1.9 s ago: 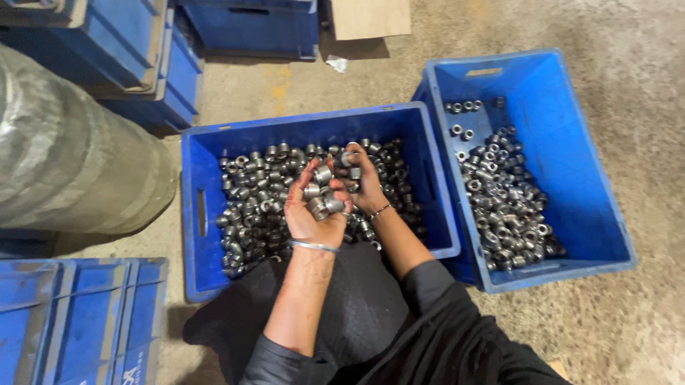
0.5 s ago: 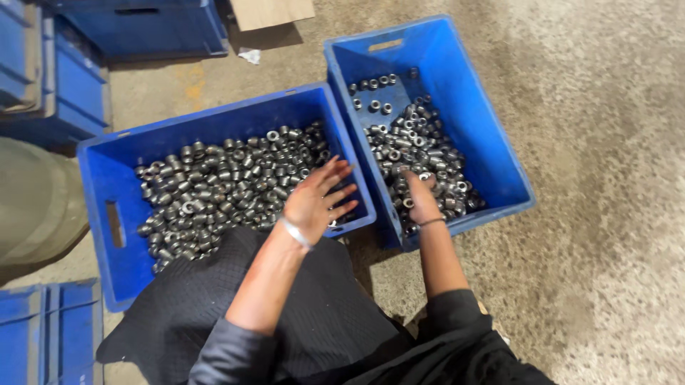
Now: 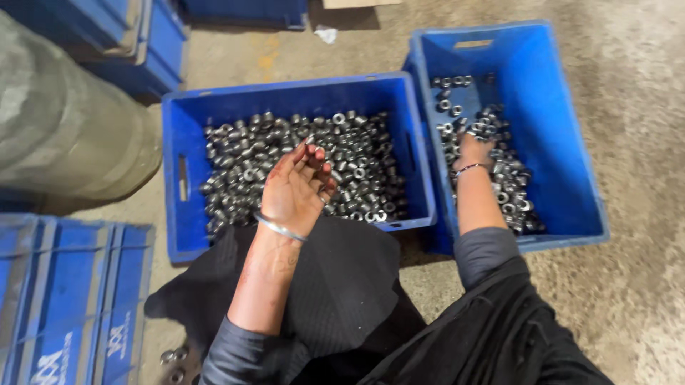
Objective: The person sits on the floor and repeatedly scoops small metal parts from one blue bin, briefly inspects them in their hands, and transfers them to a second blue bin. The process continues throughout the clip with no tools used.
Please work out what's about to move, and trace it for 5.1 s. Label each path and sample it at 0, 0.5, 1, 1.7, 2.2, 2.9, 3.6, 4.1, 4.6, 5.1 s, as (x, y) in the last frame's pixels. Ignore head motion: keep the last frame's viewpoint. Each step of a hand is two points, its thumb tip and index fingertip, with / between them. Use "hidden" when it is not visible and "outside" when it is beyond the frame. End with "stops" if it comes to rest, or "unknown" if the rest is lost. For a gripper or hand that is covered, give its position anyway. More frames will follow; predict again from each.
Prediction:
handful of steel bushings: hidden hidden hidden hidden (289, 164) (292, 160) (292, 168) (307, 181) (238, 173) (222, 178)
left hand: (299, 150)/(308, 155) (245, 157)/(258, 159) (234, 163)/(245, 165) (245, 163)/(258, 163) (257, 149)/(263, 138) (260, 148)/(274, 148) (260, 155)/(274, 150) (280, 150)/(293, 145) (208, 160)/(220, 148) (187, 168)/(199, 155)
right hand: (457, 131)/(484, 142) (309, 185)/(297, 151) (297, 197)/(285, 183) (294, 191)/(285, 173) (290, 186)/(278, 164) (299, 175)/(281, 141) (306, 119)/(302, 120) (297, 158)/(301, 146) (326, 135)/(323, 152) (283, 189)/(281, 174)

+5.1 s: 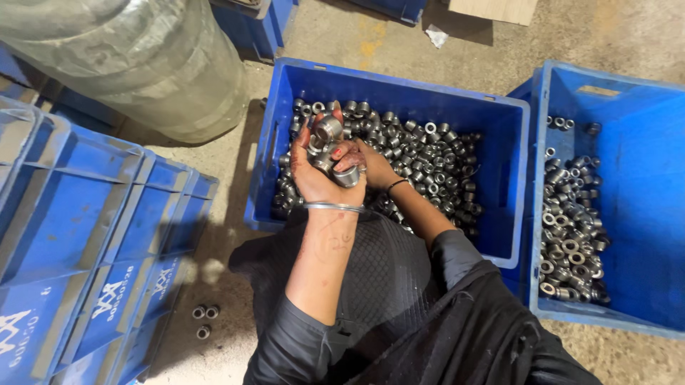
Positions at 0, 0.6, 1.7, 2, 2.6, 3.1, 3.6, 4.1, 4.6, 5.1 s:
handful of steel bushings: (332, 148) (331, 152) (352, 151) (407, 174) (518, 222) hidden hidden hidden hidden hidden
handful of steel bushings: hidden hidden (431, 149) (491, 171) (543, 250) hidden hidden hidden hidden hidden
left hand: (302, 128)/(318, 118) (306, 130)/(320, 120) (332, 126)/(345, 121) (409, 140)/(420, 147) (528, 191)/(531, 198) (500, 148)/(509, 150) (364, 122)/(371, 127) (366, 121)/(372, 127) (358, 118)/(366, 123) (367, 123)/(374, 129)
right hand: (348, 171)/(350, 156) (348, 176)/(346, 168) (453, 135)/(432, 135) (522, 160)/(505, 165) (571, 253)/(562, 239) (548, 190)/(551, 185) (370, 205)/(362, 167) (365, 193)/(356, 174) (362, 195)/(355, 180) (358, 193)/(350, 177)

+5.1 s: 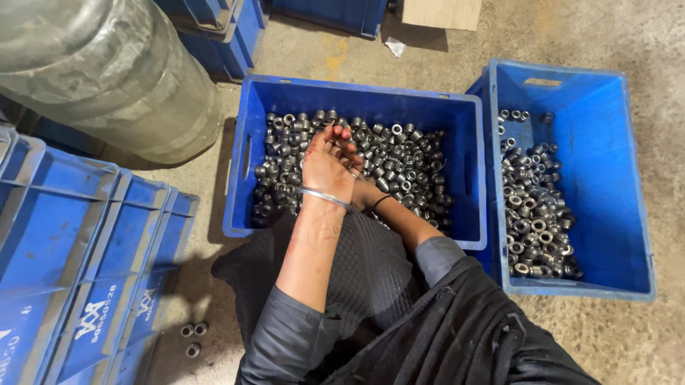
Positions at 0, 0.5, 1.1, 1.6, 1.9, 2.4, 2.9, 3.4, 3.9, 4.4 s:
handful of steel bushings: hidden hidden hidden hidden (378, 169) (376, 152) (372, 159) (363, 159) (345, 154) (301, 154)
left hand: (327, 130)/(334, 135) (329, 132)/(336, 136) (329, 134)/(336, 140) (340, 140)/(348, 143) (343, 140)/(352, 137) (345, 134)/(356, 129) (353, 138)/(362, 128) (339, 137)/(362, 123) (307, 132)/(331, 124) (263, 139)/(277, 131)
right hand: (336, 201)/(327, 187) (340, 203)/(336, 199) (345, 200)/(343, 197) (345, 207)/(343, 197) (379, 147)/(370, 152) (396, 123)/(386, 141) (422, 131)/(409, 141) (430, 120)/(430, 113) (398, 134)/(392, 132) (344, 157)/(347, 133)

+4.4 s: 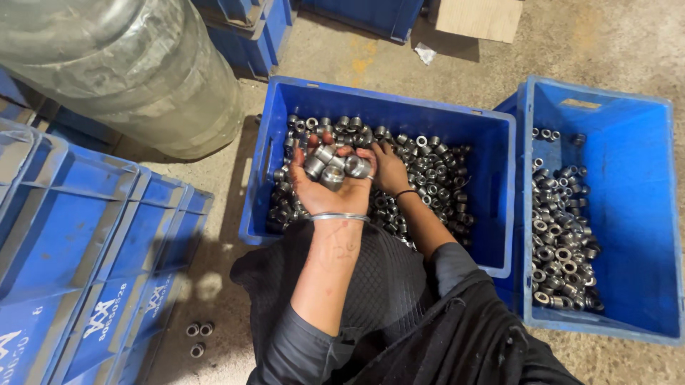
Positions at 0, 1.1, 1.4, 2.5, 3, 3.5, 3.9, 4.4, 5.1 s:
handful of steel bushings: (334, 166) (344, 171) (345, 171) (378, 188) (419, 208) (461, 249) (530, 250) hidden hidden
handful of steel bushings: hidden hidden hidden (431, 200) (484, 232) (537, 249) (549, 259) hidden hidden
left hand: (296, 148)/(311, 140) (309, 150)/(327, 145) (311, 149)/(326, 145) (361, 154)/(375, 158) (425, 170)/(435, 186) (480, 215)/(480, 233) (545, 215)/(540, 229) (439, 179)/(443, 189) (395, 170)/(399, 178)
right hand: (366, 165)/(372, 141) (362, 171)/(363, 153) (364, 169)/(369, 154) (457, 185)/(443, 171) (508, 227)/(514, 206) (558, 250)/(567, 236) (583, 275)/(568, 254) (490, 204)/(482, 197) (398, 246)/(388, 205)

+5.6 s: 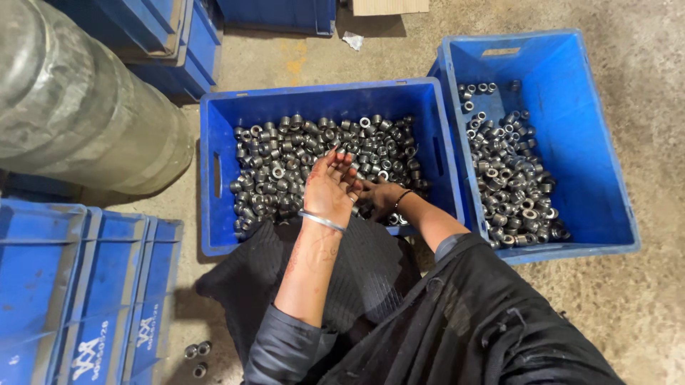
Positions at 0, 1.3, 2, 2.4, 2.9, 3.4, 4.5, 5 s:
handful of steel bushings: hidden (377, 171) (353, 170) (349, 168) (339, 166) (322, 161) (326, 166) (329, 168)
handful of steel bushings: hidden hidden hidden (401, 149) (394, 138) hidden hidden (373, 162)
left hand: (329, 154)/(336, 160) (341, 157)/(349, 161) (325, 152)/(335, 141) (317, 157)/(334, 142) (302, 155)/(321, 135) (282, 151)/(299, 133) (294, 153)/(307, 139) (297, 153)/(311, 140)
right hand: (375, 223)/(356, 195) (370, 172)/(371, 165) (365, 140)/(363, 142) (426, 114)/(419, 123) (396, 114)/(392, 122) (370, 183)/(374, 164) (360, 176)/(368, 161) (383, 142)/(364, 144)

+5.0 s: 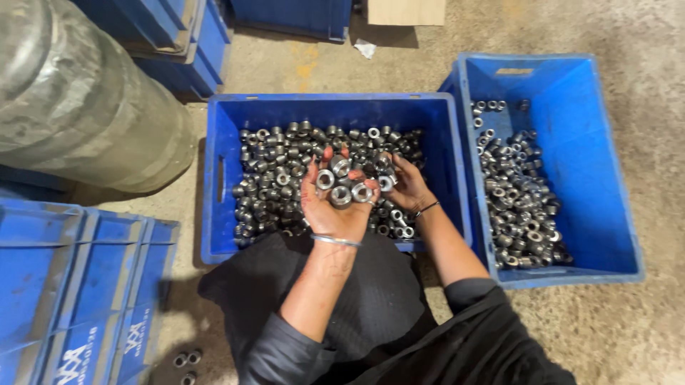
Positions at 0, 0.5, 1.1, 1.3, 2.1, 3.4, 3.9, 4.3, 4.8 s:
handful of steel bushings: (342, 182) (417, 205) hidden hidden hidden hidden hidden hidden hidden
handful of steel bushings: (384, 173) (488, 198) hidden hidden hidden hidden hidden hidden hidden
left hand: (311, 165)/(325, 153) (416, 173)/(428, 181) (504, 168)/(501, 173) (448, 146)/(458, 143) (311, 151)/(318, 153) (317, 150)/(322, 155) (325, 151)/(331, 155) (342, 155)/(347, 150) (332, 151)/(354, 144)
right hand: (395, 154)/(376, 155) (518, 186)/(501, 177) (541, 222)/(531, 214) (509, 196)/(516, 188) (371, 234)/(339, 197) (368, 232)/(340, 208) (358, 228)/(342, 211) (366, 195)/(360, 174) (359, 166)/(356, 152)

